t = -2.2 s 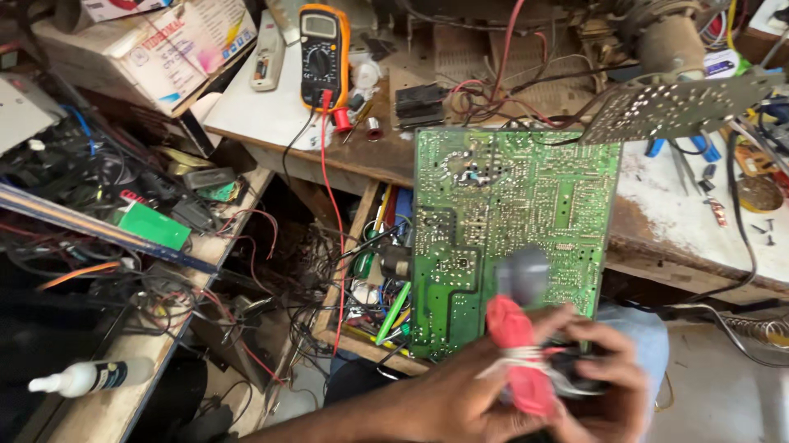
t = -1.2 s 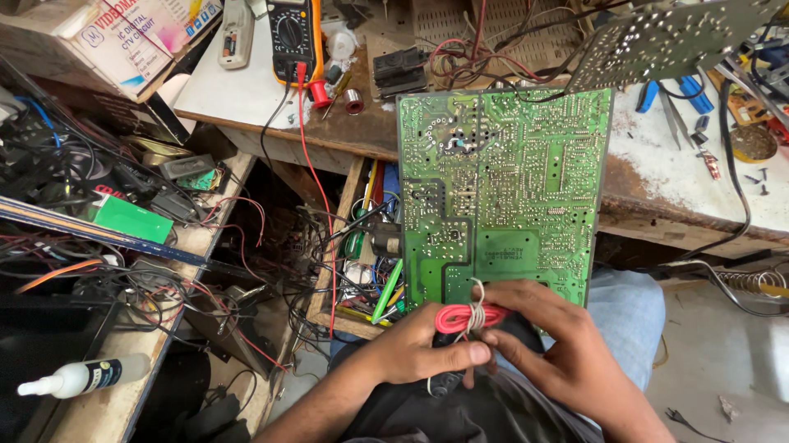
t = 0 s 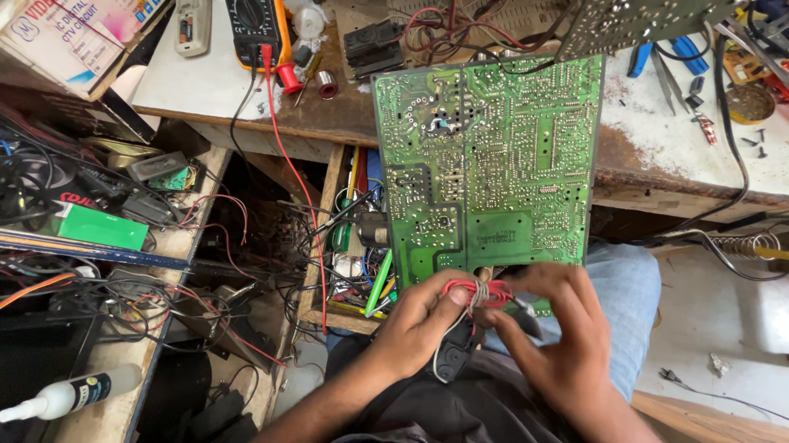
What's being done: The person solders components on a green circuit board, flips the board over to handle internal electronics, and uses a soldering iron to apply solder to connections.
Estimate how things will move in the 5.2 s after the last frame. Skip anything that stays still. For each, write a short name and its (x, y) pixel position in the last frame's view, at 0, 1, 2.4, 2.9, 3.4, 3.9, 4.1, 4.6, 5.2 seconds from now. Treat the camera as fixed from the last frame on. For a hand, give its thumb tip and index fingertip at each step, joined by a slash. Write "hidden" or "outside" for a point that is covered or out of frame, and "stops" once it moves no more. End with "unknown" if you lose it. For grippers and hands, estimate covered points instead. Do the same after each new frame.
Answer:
black flyback transformer with red cable and grey cap: (466, 322) (470, 321) (443, 294) (382, 310) (283, 307) (468, 336) (420, 335) (368, 363) (338, 286)
left hand: (465, 292)/(480, 296) (441, 267)/(477, 258) (452, 301)/(454, 298) (386, 347)/(406, 301) (274, 353)/(303, 260) (479, 390)/(473, 307) (418, 358)/(409, 331) (352, 381)/(349, 360) (327, 289)/(310, 295)
right hand: (489, 316)/(502, 289) (533, 296)/(548, 297) (681, 346)/(654, 359) (747, 289)/(724, 267) (694, 312)/(684, 283) (510, 347)/(516, 317) (531, 341)/(529, 316) (520, 364)/(537, 346) (785, 292)/outside

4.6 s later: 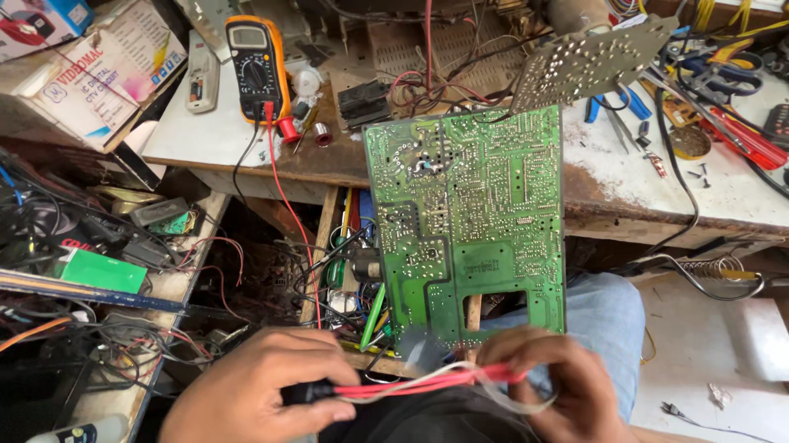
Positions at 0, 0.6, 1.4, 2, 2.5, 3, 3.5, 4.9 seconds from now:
black flyback transformer with red cable and grey cap: (357, 391) (330, 324) (358, 311) (327, 307) stops
yellow-handled soldering iron: (732, 274) (732, 274) (747, 210) (756, 169) hidden hidden hidden (599, 271)
small white solder spool: (307, 81) (307, 81) (307, 81) (307, 81) (307, 81) (309, 69) (310, 60) hidden
left hand: (343, 415)/(340, 395) (318, 329)/(302, 335) (327, 334)/(347, 322) (269, 321)/(300, 280) (311, 128)/(322, 111) (324, 97)/(325, 89) (318, 87)/(321, 81) (475, 306)/(483, 299)
right hand: (500, 389)/(513, 371) (748, 319)/(774, 298) outside (760, 196)/(759, 180) unknown

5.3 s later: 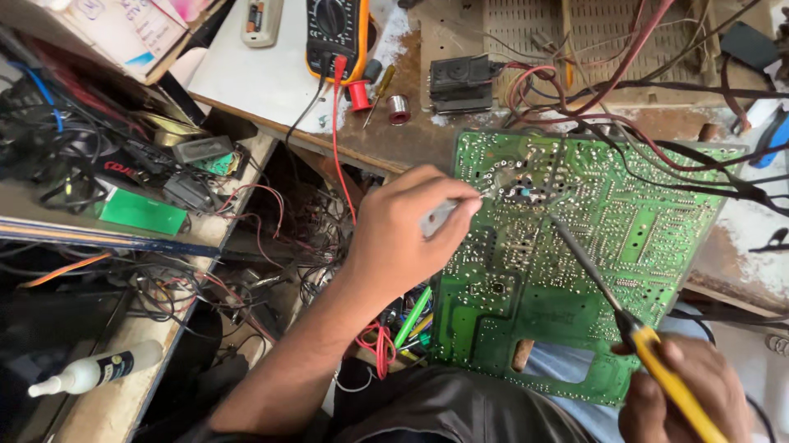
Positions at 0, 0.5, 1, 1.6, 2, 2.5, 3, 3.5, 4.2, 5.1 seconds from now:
yellow-handled soldering iron: (639, 335) (621, 287) (603, 274) (591, 267) (595, 264) (626, 271) (619, 268) (616, 266) (611, 260) (594, 264)
small white solder spool: (438, 219) (431, 208) (435, 203) (435, 203) (440, 206) (476, 209) (477, 209) (473, 206) (475, 200) (478, 198)
left hand: (475, 207)/(473, 195) (469, 202)/(472, 185) (476, 192)/(473, 179) (474, 192)/(472, 177) (480, 193)/(477, 178) (513, 200)/(510, 183) (514, 198)/(512, 182) (513, 192)/(510, 174) (511, 186)/(509, 169) (515, 182)/(511, 168)
right hand: (646, 367)/(672, 345) (630, 320)/(648, 306) (615, 306)/(633, 291) (600, 294)/(618, 277) (606, 293)/(629, 281) (639, 309)/(657, 298) (629, 290)/(647, 276) (625, 288)/(642, 274) (619, 286)/(637, 270) (598, 285)/(615, 268)

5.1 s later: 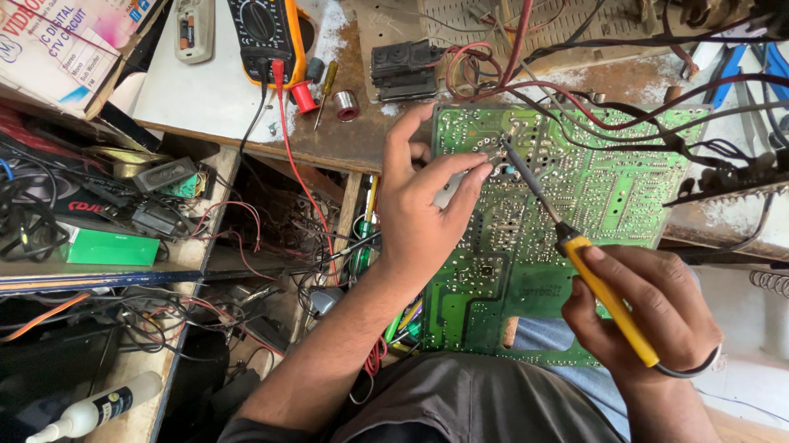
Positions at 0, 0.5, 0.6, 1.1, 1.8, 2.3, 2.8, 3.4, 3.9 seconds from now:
yellow-handled soldering iron: (574, 246) (574, 249) (576, 249) (599, 268) (590, 266) (595, 266) (592, 269) (597, 271) (591, 281)
small white solder spool: (446, 193) (447, 194) (446, 194) (408, 235) (362, 142) (357, 134) stops
left hand: (485, 171)/(478, 157) (480, 176)/(476, 162) (479, 174)/(475, 161) (442, 218)/(437, 207) (354, 151)/(358, 121) (269, 143)/(259, 131) (260, 125)/(252, 123) (254, 114)/(248, 115) (260, 121)/(267, 122)
right hand: (581, 267)/(595, 248) (580, 273)/(593, 255) (582, 274)/(598, 257) (605, 296)/(623, 277) (593, 301)/(610, 281) (600, 301)/(617, 287) (597, 298)/(615, 283) (604, 304)/(621, 288) (594, 314)/(610, 297)

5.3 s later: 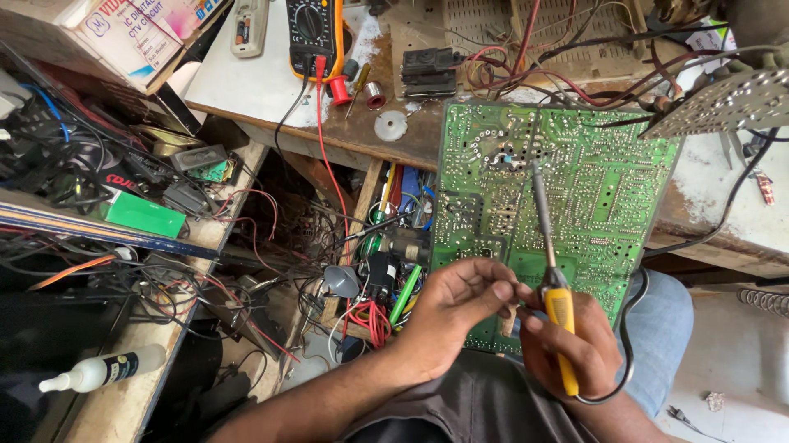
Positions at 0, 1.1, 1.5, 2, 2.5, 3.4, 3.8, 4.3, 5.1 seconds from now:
yellow-handled soldering iron: (555, 285) (561, 223) (555, 227) (556, 230) (556, 229) (548, 247) stops
short piece of solder wire: (519, 299) (491, 128) (496, 131) (502, 130) (508, 132) (488, 160) (495, 160) (499, 158) (501, 157)
left hand: (506, 288)/(513, 283) (472, 127)/(473, 114) (483, 138)/(483, 122) (493, 137)/(492, 123) (500, 138)/(498, 126) (476, 167)/(477, 154) (483, 168)/(485, 154) (488, 167)/(490, 153) (493, 164)/(492, 153)
right hand: (528, 314)/(545, 316) (570, 249)/(580, 228) (561, 250)/(566, 233) (559, 251)/(562, 238) (559, 253)/(561, 241) (559, 269)/(565, 251) (562, 268)/(569, 250) (551, 273)/(554, 259) (549, 272)/(553, 260)

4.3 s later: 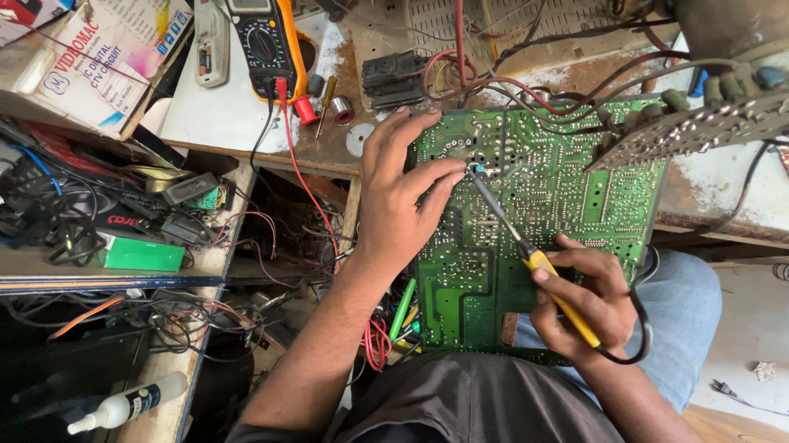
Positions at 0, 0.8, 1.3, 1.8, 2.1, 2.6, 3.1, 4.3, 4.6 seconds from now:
yellow-handled soldering iron: (534, 258) (535, 258) (540, 258) (539, 257) (541, 256) (541, 255) (539, 256) (557, 259) (552, 257)
right hand: (540, 284)/(541, 270) (539, 282)/(539, 271) (546, 282)/(550, 267) (547, 282)/(551, 265) (550, 282)/(553, 264) (550, 280)/(552, 264) (545, 282)/(546, 266) (566, 286)/(578, 267) (562, 283)/(574, 266)

